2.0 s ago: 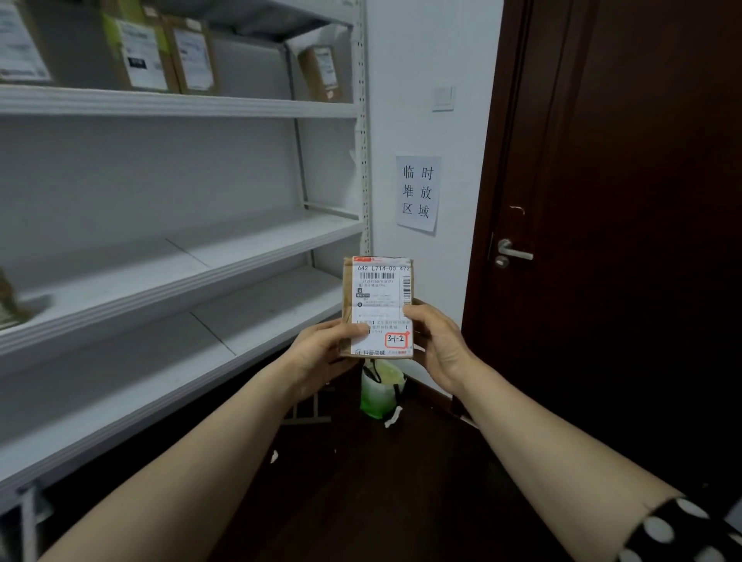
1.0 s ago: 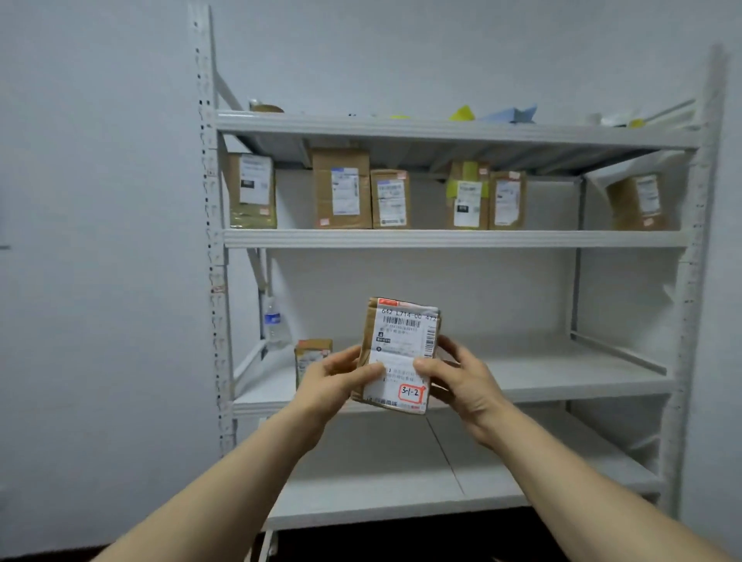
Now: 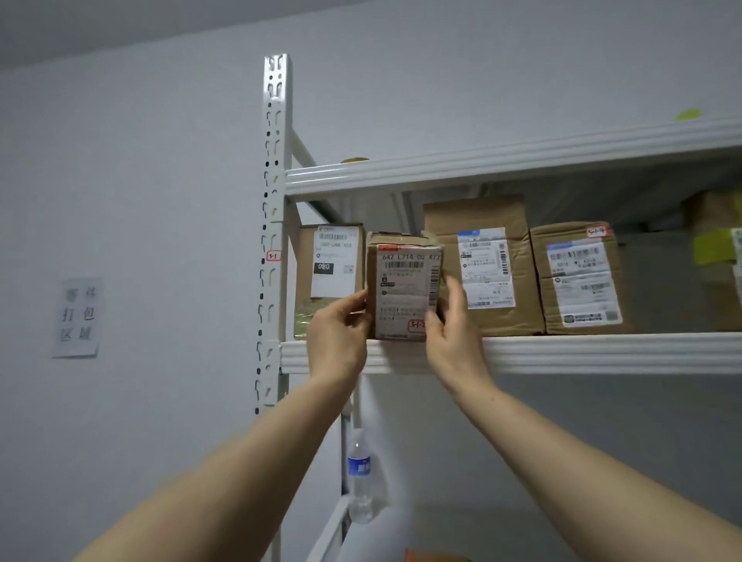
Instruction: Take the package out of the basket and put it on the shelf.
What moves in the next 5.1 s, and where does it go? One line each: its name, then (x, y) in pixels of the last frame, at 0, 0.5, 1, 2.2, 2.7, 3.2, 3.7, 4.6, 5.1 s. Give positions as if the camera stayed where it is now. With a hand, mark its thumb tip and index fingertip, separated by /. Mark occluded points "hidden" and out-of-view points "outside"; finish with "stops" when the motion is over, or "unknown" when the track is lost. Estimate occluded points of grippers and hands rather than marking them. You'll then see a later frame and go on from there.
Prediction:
small cardboard parcel with white label marked 3-1-2: (405, 289) (384, 295) (376, 297) (313, 300) (313, 300) (313, 300) (349, 299) (378, 299) (387, 300)
tall cardboard parcel with yellowish tape marked 3-1-1: (329, 276) (329, 276) (329, 276) (323, 290) (290, 285) (303, 283) (301, 284) stops
left hand: (366, 314)/(366, 287) (368, 316)/(368, 299) (366, 325)/(369, 301) (268, 250)/(252, 229) (281, 244)/(284, 204) (320, 244)/(323, 208) (341, 244)/(333, 203) (325, 237)/(330, 212) (323, 238)/(327, 204)
right hand: (426, 308)/(437, 268) (407, 310)/(436, 272) (394, 319)/(395, 290) (331, 245)/(327, 247) (322, 231)/(320, 224) (336, 222)/(336, 203) (374, 290)/(379, 267) (390, 275)/(380, 250) (391, 276)/(379, 243)

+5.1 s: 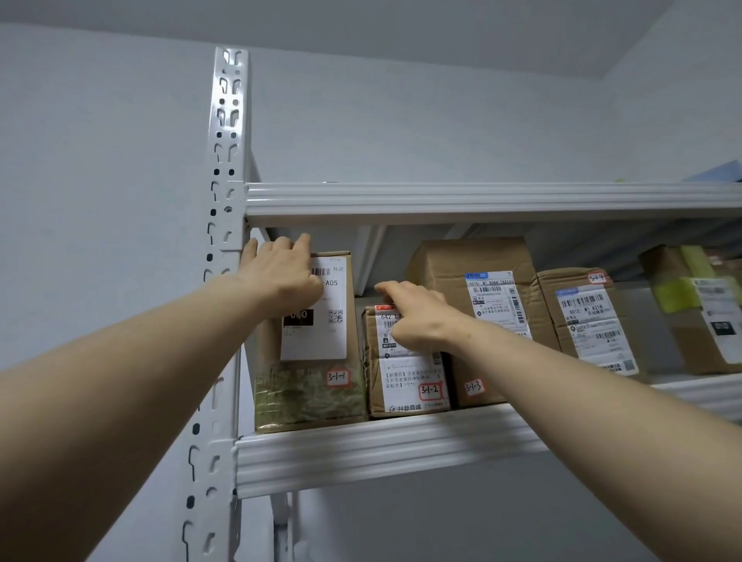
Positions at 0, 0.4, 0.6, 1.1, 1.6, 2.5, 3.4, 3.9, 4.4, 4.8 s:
small cardboard parcel with white label marked 3-1-2: (405, 360) (419, 356) stops
left hand: (304, 276)/(304, 232) (342, 255)/(331, 209) (415, 288)/(398, 240) outside unknown
right hand: (402, 327)/(374, 285) (403, 289)/(411, 232) (470, 272)/(475, 239) outside unknown

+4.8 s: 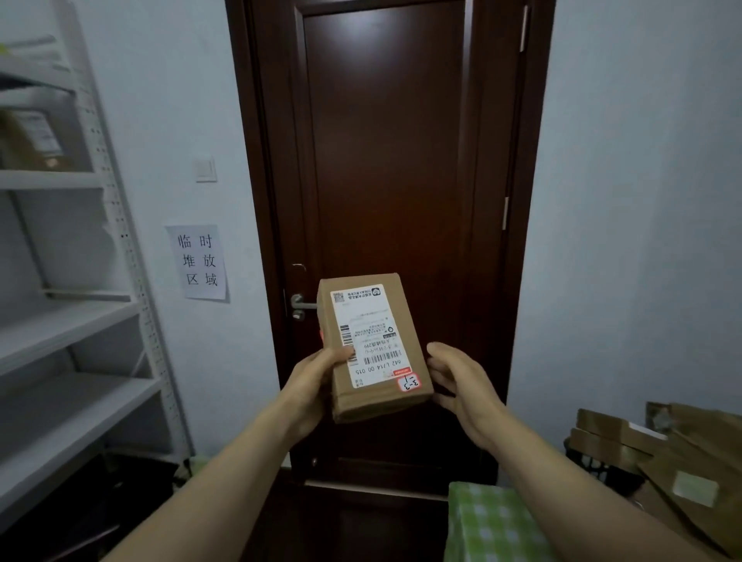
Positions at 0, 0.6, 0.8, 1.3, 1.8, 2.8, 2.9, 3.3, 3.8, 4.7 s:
thick brown box with white label and red tape: (373, 345) (380, 373) (390, 401) (374, 340) (352, 341) (6, 389) outside outside outside outside
left hand: (356, 352)/(360, 347) (349, 370)/(292, 309) (365, 410)/(358, 326) (359, 362)/(354, 342) (339, 364)/(334, 346) outside outside outside outside outside
right hand: (423, 347)/(423, 344) (399, 385)/(415, 331) (405, 393)/(378, 315) (390, 346)/(395, 317) (370, 365)/(369, 321) (17, 436)/(52, 377) outside outside outside outside

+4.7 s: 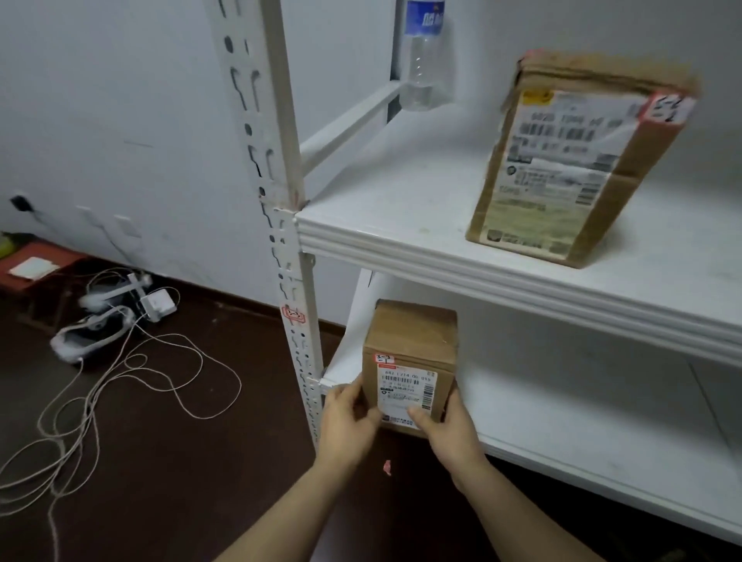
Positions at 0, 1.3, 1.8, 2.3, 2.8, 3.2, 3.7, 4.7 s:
thick brown box with white label and red tape: (409, 369) (360, 341) stops
left hand: (384, 408)/(378, 377) (373, 451)/(379, 443) outside unknown
right hand: (410, 410)/(424, 378) (414, 438)/(463, 405) outside unknown

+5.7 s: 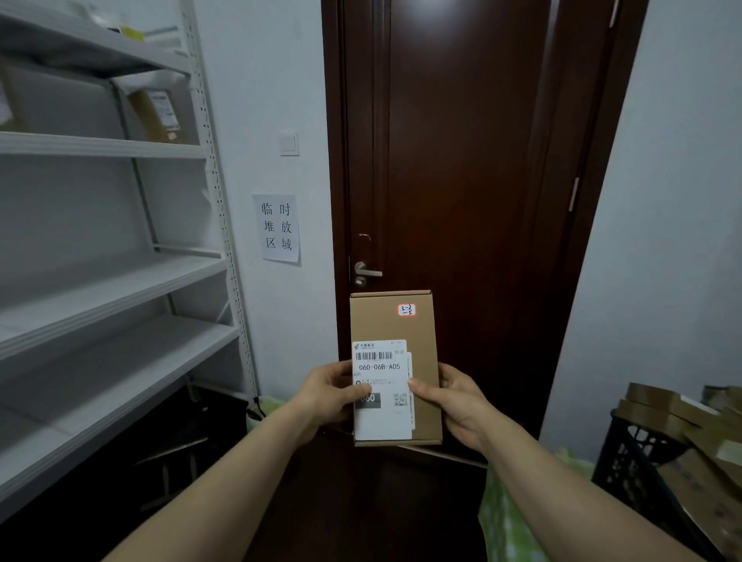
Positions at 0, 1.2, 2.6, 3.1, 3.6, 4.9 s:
flat brown mailer box with white label: (394, 367) (346, 376) outside outside outside outside
left hand: (370, 392)/(365, 369) (320, 401)/(319, 374) outside outside outside outside
right hand: (405, 387)/(411, 368) (359, 394)/(366, 374) outside outside outside outside

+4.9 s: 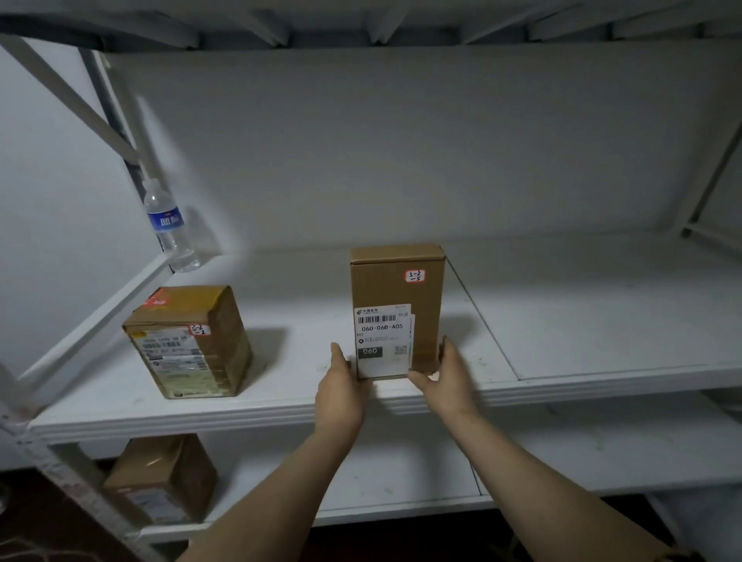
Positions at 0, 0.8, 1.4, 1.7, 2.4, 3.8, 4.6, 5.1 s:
flat brown mailer box with white label: (397, 312) (372, 370) hidden hidden hidden hidden hidden hidden
left hand: (363, 379)/(336, 343) outside unknown
right hand: (409, 378)/(431, 351) outside unknown

